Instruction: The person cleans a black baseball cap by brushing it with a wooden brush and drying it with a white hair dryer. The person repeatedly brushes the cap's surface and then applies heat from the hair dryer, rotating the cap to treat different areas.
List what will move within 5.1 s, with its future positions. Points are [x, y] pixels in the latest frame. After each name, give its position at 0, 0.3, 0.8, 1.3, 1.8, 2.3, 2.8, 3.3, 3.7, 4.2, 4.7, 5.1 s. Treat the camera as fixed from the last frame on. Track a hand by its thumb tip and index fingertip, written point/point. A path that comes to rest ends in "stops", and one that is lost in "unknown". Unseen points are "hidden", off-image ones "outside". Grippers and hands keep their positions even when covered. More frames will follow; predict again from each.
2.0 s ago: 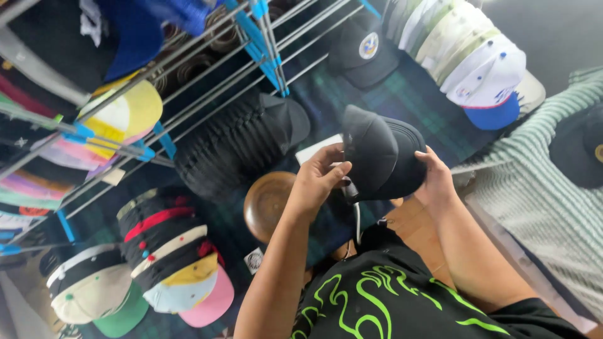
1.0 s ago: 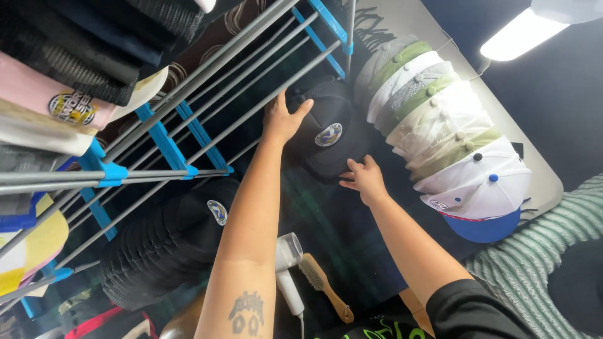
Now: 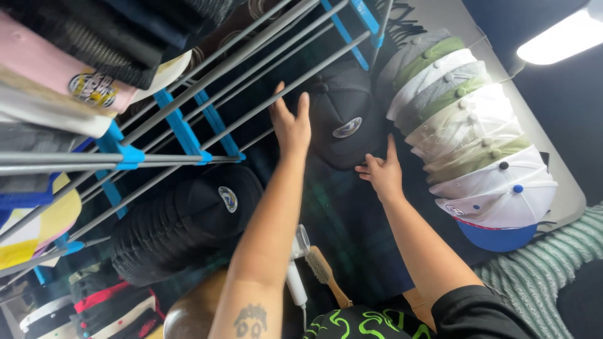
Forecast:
black mesh cap with round patch: [222, 201] [222, 201] [222, 201] [222, 201] [222, 201] [223, 190] [251, 203] [267, 309] outside [207, 328] [231, 298] [239, 287]
left hand: [303, 95]/[281, 84] [313, 141]/[298, 138] [310, 131]/[298, 125] [281, 180]/[271, 165] [209, 242]/[182, 237] [232, 216]/[193, 216] [239, 233]/[236, 235] outside/[228, 320] outside outside/[145, 334] [175, 308]/[178, 298] [179, 302]/[183, 294]
right hand: [369, 156]/[390, 139] [381, 145]/[383, 132] [360, 86]/[359, 76] [325, 152]/[321, 131] [267, 185]/[274, 175] [289, 189]/[289, 182] [326, 208]/[316, 198] [275, 307]/[269, 294] outside outside [249, 310]/[262, 305] [278, 288]/[284, 285]

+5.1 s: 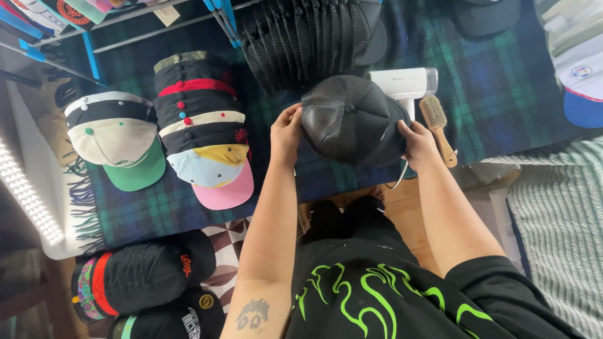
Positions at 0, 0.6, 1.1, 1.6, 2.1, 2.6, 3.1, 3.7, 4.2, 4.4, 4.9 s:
left hand: [301, 108]/[302, 105] [286, 125]/[299, 113] [286, 119]/[305, 109] [313, 162]/[320, 168] [285, 132]/[283, 118] [313, 140]/[298, 117] [334, 104]/[328, 90] [335, 108]/[338, 92] [340, 111]/[316, 80] [339, 103]/[312, 81] [314, 129]/[299, 114]
right hand: [401, 121]/[400, 124] [396, 134]/[395, 135] [342, 180]/[346, 195] [379, 170]/[379, 170] [401, 103]/[401, 92] [383, 107]/[380, 85] [361, 98]/[364, 76] [362, 106]/[348, 86] [341, 97]/[339, 75] [349, 89]/[344, 71] [389, 107]/[380, 93]

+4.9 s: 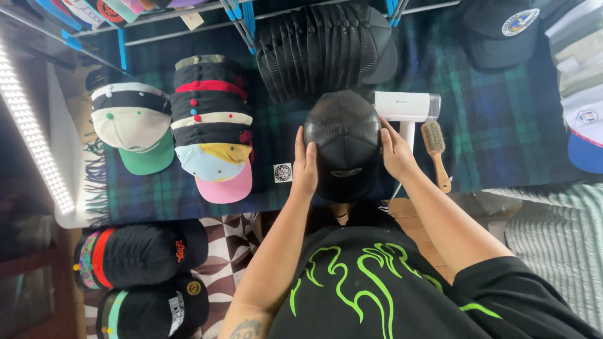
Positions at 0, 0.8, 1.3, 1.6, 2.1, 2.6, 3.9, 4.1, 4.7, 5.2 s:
black mesh cap with round patch: [343, 141] [355, 139] [343, 141] [346, 143] [339, 153] [344, 146] [340, 150] [343, 147] [339, 149] [345, 149]
wooden brush: [436, 154] [441, 149] [437, 112] [378, 112] [311, 145] [353, 91] [316, 128] [369, 90] [359, 132] [377, 115]
left hand: [311, 143]/[300, 127] [350, 130]/[345, 113] [313, 153]/[302, 146] [347, 145]/[299, 141] [336, 169]/[301, 157] [324, 185]/[317, 174] [315, 190]/[313, 180] [316, 189]/[312, 178] [305, 167]/[300, 153] [338, 120]/[329, 98]
right hand: [385, 130]/[380, 116] [437, 158]/[448, 140] [447, 130]/[454, 89] [397, 123]/[376, 102] [325, 147]/[313, 142] [362, 95]/[355, 88] [337, 131]/[320, 125] [385, 99]/[375, 85] [380, 151]/[368, 136] [397, 137]/[392, 115]

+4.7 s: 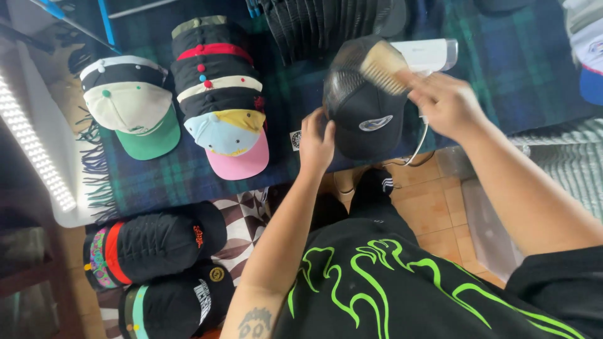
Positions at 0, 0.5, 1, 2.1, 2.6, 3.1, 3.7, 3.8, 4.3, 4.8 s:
black mesh cap with round patch: [365, 101] [377, 95] [375, 95] [393, 89] [391, 86] [387, 82] [382, 88] [383, 88] [386, 99] [386, 99]
wooden brush: [394, 73] [406, 56] [418, 109] [398, 44] [347, 41] [407, 76] [413, 64] [416, 93] [421, 119] [375, 188]
left hand: [331, 124]/[323, 110] [371, 61]/[357, 39] [381, 62]/[374, 47] [366, 52]/[342, 39] [354, 60]/[313, 55] [375, 46]/[353, 41] [371, 52]/[350, 42] [372, 51]/[348, 41] [407, 74]/[402, 49] [396, 60]/[390, 47]
right hand: [414, 93]/[403, 75] [426, 80]/[421, 55] [417, 132]/[424, 111] [419, 60]/[403, 42] [365, 36]/[342, 38] [424, 94]/[414, 72] [422, 88]/[418, 67] [421, 121]/[422, 97] [421, 145]/[426, 126] [379, 210]/[381, 192]

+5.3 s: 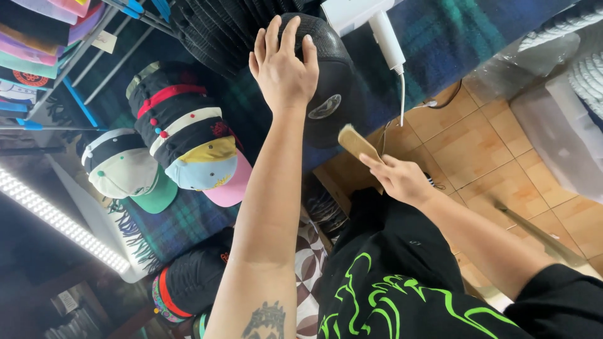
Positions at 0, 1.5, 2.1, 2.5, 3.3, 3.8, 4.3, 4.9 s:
wooden brush: [362, 149] [366, 54] [301, 104] [325, 138] [365, 54] [366, 114] [345, 163] [328, 137]
left hand: [307, 39]/[296, 20] [280, 22]/[290, 15] [244, 13]/[286, 16] [269, 16]/[286, 14] [286, 20]/[289, 11] [297, 24]/[290, 12] stops
right hand: [376, 172]/[364, 157] [367, 87]/[363, 61] [326, 127]/[292, 111] [351, 145]/[319, 144] [364, 81]/[370, 55] [367, 139]/[371, 115] [358, 187]/[348, 165] [352, 151]/[323, 141]

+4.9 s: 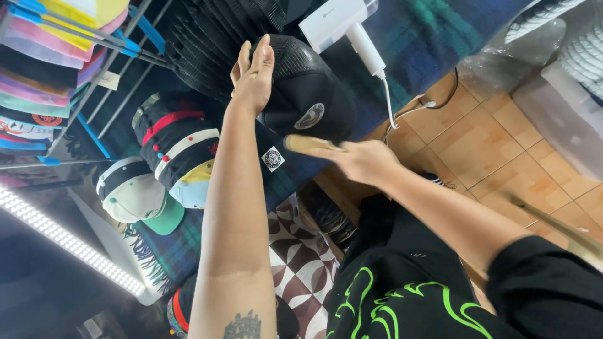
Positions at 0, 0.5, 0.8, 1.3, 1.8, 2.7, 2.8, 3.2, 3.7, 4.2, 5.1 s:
black mesh cap with round patch: [303, 92] [298, 92] [301, 96] [296, 98] [289, 77] [284, 65] [282, 65] [274, 68] [281, 81] [275, 97] [275, 131]
wooden brush: [316, 147] [341, 76] [352, 105] [299, 61] [406, 8] [393, 8] [398, 14] [398, 14] [398, 14] [398, 14] hidden
white hair dryer: [341, 24] [341, 24] [341, 24] [341, 24] [341, 24] [341, 24] [342, 24] [340, 11] outside [178, 54] [184, 131]
left hand: [267, 45]/[266, 36] [266, 46]/[265, 36] [271, 51]/[266, 37] [257, 51]/[259, 39] [263, 53]/[252, 42] [278, 74]/[253, 68] [278, 73]/[251, 69] [272, 73]/[247, 71] [274, 77]/[238, 82] [270, 96]/[237, 112] [266, 115]/[252, 129]
right hand: [344, 159]/[314, 151] [345, 101]/[346, 81] [361, 130]/[356, 106] [321, 89]/[307, 63] [418, 24]/[417, 10] [387, 36]/[385, 25] [366, 54]/[372, 38] [360, 37]/[364, 33] [318, 3]/outside [224, 55]/[200, 31] [192, 128]/[196, 113]

